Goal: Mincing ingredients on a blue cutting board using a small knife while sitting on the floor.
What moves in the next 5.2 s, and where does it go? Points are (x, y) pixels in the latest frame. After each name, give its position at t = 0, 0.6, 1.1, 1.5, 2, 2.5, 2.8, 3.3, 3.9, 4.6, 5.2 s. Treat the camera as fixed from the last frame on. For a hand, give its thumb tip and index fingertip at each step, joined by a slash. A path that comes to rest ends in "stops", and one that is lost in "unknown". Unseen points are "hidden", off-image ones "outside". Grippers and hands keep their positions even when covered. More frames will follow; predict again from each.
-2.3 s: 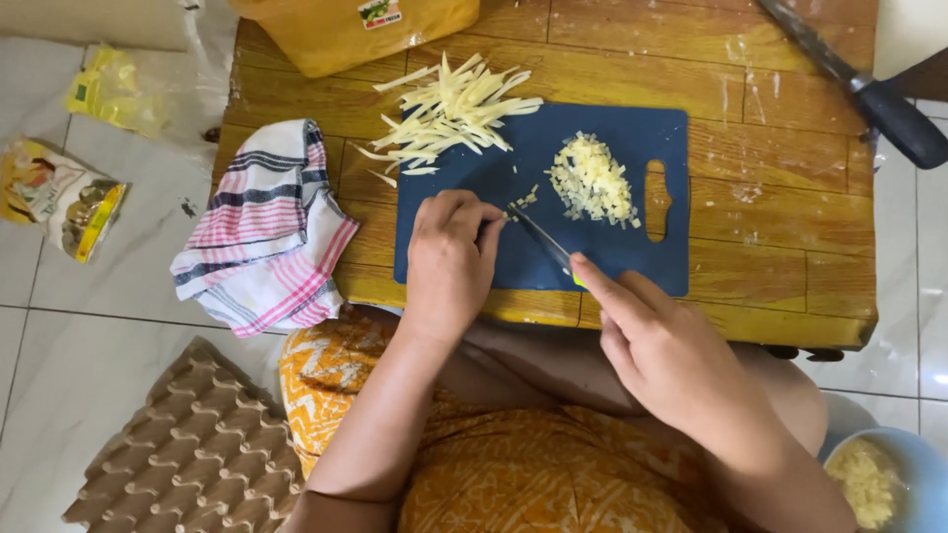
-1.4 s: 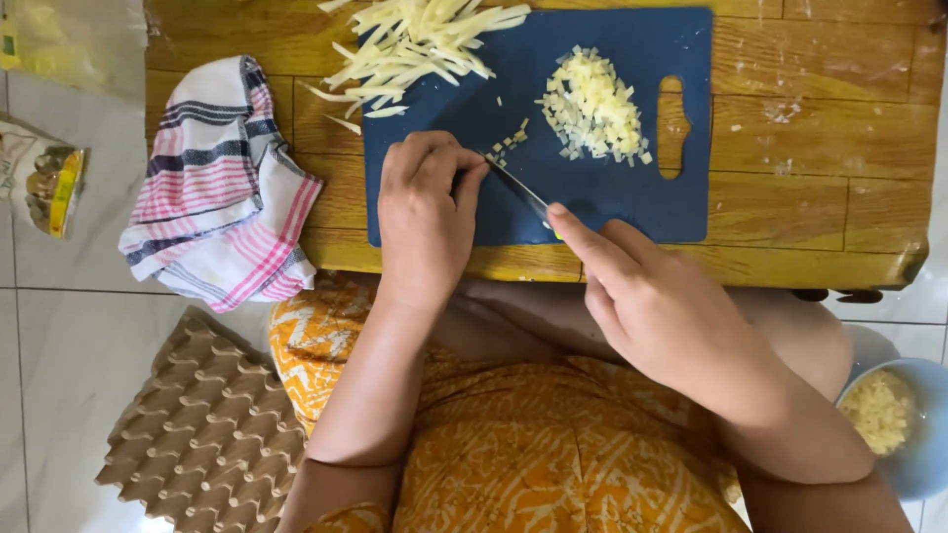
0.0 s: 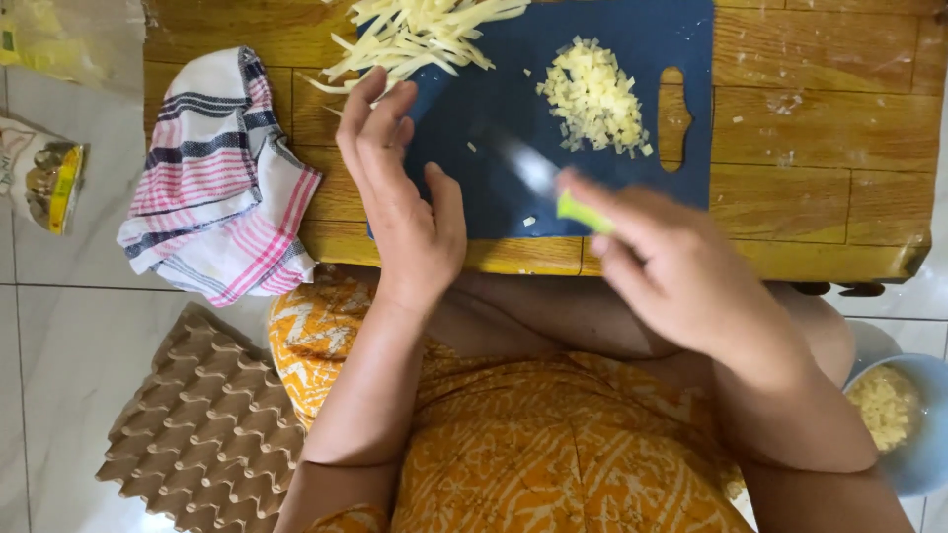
small knife with green handle: (557, 192) (589, 198) (575, 113) (592, 153) (590, 205) (614, 240) (606, 242) outside (869, 110) (778, 109) (750, 99)
pile of diced pale yellow pieces: (594, 96) (594, 96) (596, 91) (596, 95) (587, 115) stops
left hand: (433, 182)/(412, 91) (438, 182)/(415, 91) (437, 185)/(425, 94) (426, 193)/(425, 98) (409, 186)/(426, 112) (410, 190)/(431, 122) (416, 192)/(435, 123) (421, 202)/(438, 120) (423, 194)/(441, 128) (480, 180)/(442, 130) (518, 222)/(457, 138)
right hand: (594, 237)/(560, 177) (647, 225)/(602, 191) (610, 166)/(590, 105) (630, 214)/(609, 149) (628, 263)/(611, 220) (643, 316)/(633, 269) (639, 313)/(626, 272) (914, 199)/outside (801, 164)/(887, 120) (728, 180)/(797, 138) (723, 181)/(777, 115)

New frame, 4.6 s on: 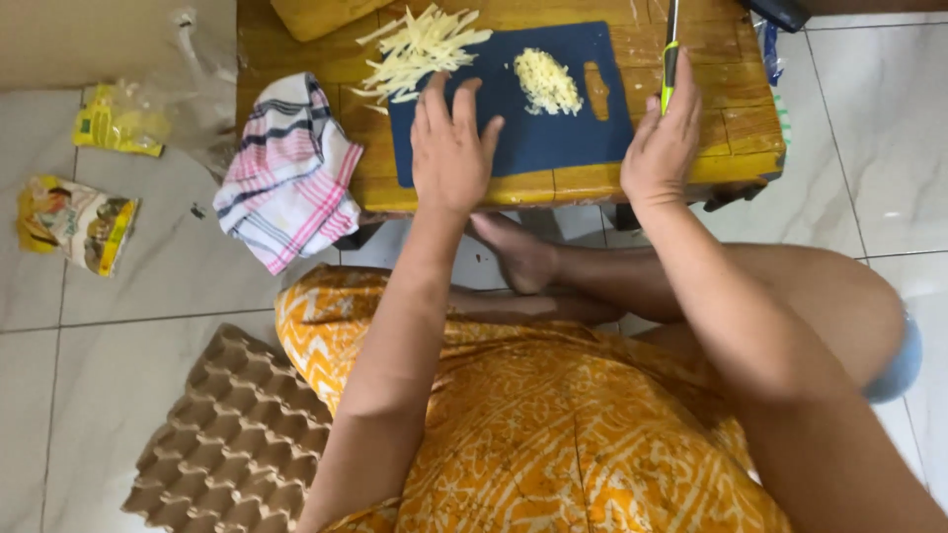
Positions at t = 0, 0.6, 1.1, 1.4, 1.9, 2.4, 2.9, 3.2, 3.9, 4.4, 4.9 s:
small knife with green handle: (671, 44) (655, 45) (675, 33) (679, 36) (684, 30) (679, 39) (672, 40) (677, 39) (550, 149) (565, 115) (549, 120)
small bunch of pale yellow strips: hidden hidden hidden hidden hidden hidden hidden (403, 52) (443, 86) (503, 109) (508, 103)
left hand: (497, 123)/(473, 82) (529, 130)/(486, 78) (522, 138)/(479, 85) (483, 121)/(483, 90) (515, 181)/(524, 180) (536, 144)/(541, 125) (443, 77)/(433, 51) (432, 80)/(429, 45) (451, 104)/(445, 73) (508, 115)/(511, 102) (506, 111)/(507, 102)
right hand: (656, 102)/(684, 54) (653, 103)/(671, 48) (669, 94)/(693, 31) (667, 90)/(687, 33) (678, 82)/(695, 29) (673, 89)/(689, 38) (668, 89)/(683, 36) (678, 86)/(692, 38) (590, 186)/(563, 139) (601, 173)/(575, 108) (593, 187)/(556, 121)

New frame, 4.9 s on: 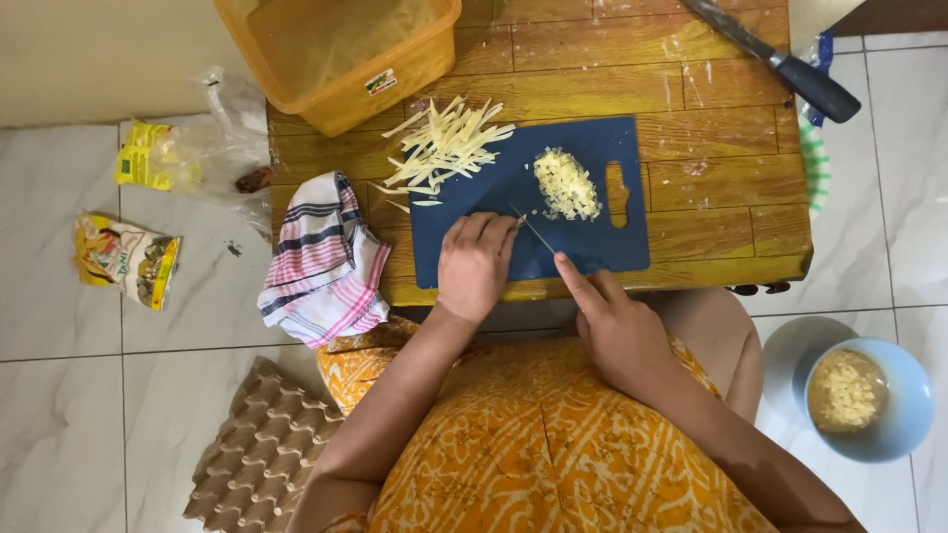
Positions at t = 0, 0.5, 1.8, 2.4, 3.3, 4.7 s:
small bunch of pale yellow strips: (514, 224) (514, 225) (509, 229) (504, 228) (500, 227) (494, 239)
left hand: (512, 229)/(513, 223) (511, 230)/(510, 225) (504, 233)/(511, 229) (501, 233)/(503, 231) (491, 234)/(496, 231) (491, 240)/(488, 244)
right hand: (590, 309)/(556, 256) (596, 321)/(567, 266) (589, 317)/(560, 262) (583, 317)/(547, 264) (582, 310)/(548, 251) (567, 300)/(542, 250)

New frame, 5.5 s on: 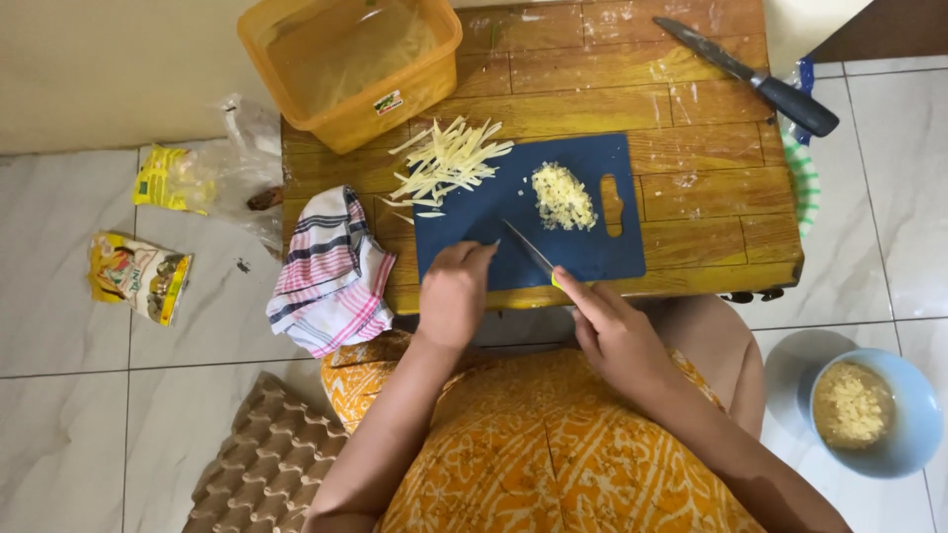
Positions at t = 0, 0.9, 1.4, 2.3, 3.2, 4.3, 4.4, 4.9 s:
small knife with green handle: (547, 265) (545, 266) (541, 266) (564, 255) (558, 227) (564, 260) (553, 261) (549, 265)
a few pale yellow strips: hidden hidden hidden (428, 210) (422, 211) (516, 236) stops
left hand: (487, 261)/(495, 253) (506, 248)/(500, 250) (504, 247)/(499, 250) (481, 240)/(479, 203) (424, 225)/(430, 212) (514, 241)/(512, 241) stops
right hand: (577, 316)/(550, 265) (587, 318)/(553, 272) (585, 315)/(547, 268) (589, 295)/(569, 247) (577, 265)/(558, 214) (598, 313)/(568, 262) (591, 313)/(558, 265) (588, 315)/(553, 268)

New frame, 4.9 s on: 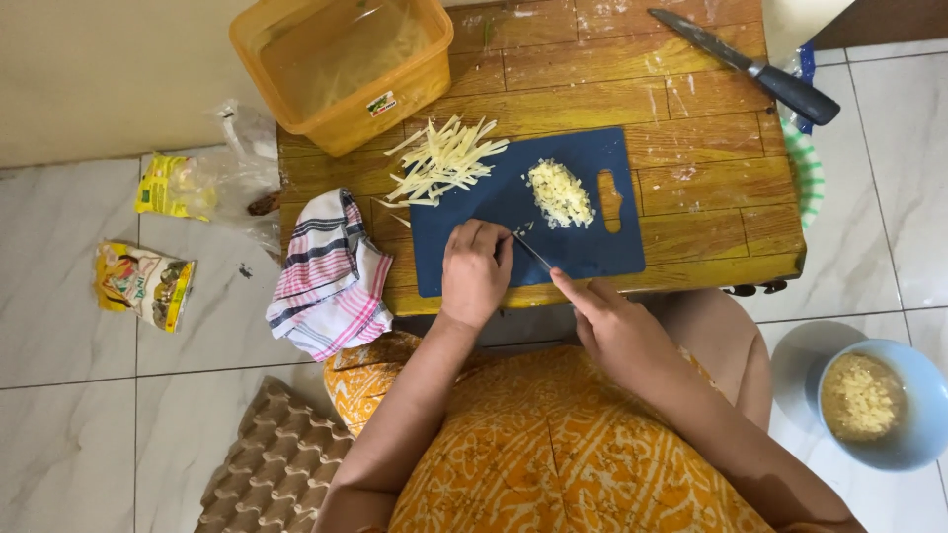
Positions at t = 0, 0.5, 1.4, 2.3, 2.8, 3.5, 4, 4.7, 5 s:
small bunch of pale yellow strips: hidden (416, 199) (426, 205) (516, 234) (518, 235) (517, 238) (516, 239) (509, 240) (508, 236)
left hand: (505, 240)/(505, 240) (505, 243)/(504, 243) (419, 223)/(426, 211) (514, 244)/(516, 237) (514, 244)/(514, 239) (513, 246)/(515, 239) (513, 248)/(513, 241) (508, 246)/(507, 242) (504, 243)/(506, 239)
right hand: (586, 315)/(550, 268) (580, 313)/(547, 263) (600, 305)/(573, 266) (600, 301)/(571, 256) (586, 304)/(554, 259) (590, 298)/(555, 254) (597, 300)/(556, 252) (588, 308)/(547, 260) (589, 301)/(547, 255)

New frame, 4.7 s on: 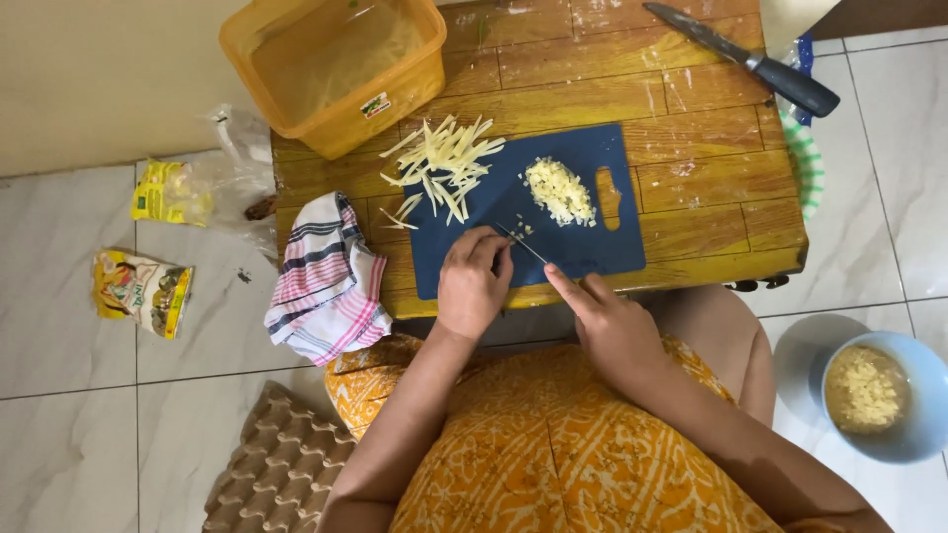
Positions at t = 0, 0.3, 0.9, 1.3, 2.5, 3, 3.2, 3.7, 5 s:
small knife with green handle: (539, 259) (540, 251) (537, 259) (536, 263) (579, 225) (578, 245) (577, 252) (575, 251) (564, 253)
single pale yellow strip: hidden hidden hidden hidden (467, 192) (467, 192) (477, 195) (504, 226) (533, 232)
left hand: (506, 248)/(505, 244) (502, 244)/(504, 241) (503, 245)/(503, 243) (502, 247)/(501, 246) (483, 240)/(500, 211) (486, 241)/(483, 200) (498, 241)/(480, 203) (488, 242)/(504, 239) (518, 243)/(517, 210)
right hand: (587, 309)/(545, 262) (587, 302)/(544, 257) (582, 308)/(541, 261) (580, 309)/(540, 265) (617, 271)/(586, 226) (612, 284)/(582, 242) (612, 292)/(584, 248) (608, 291)/(583, 244) (598, 302)/(571, 259)

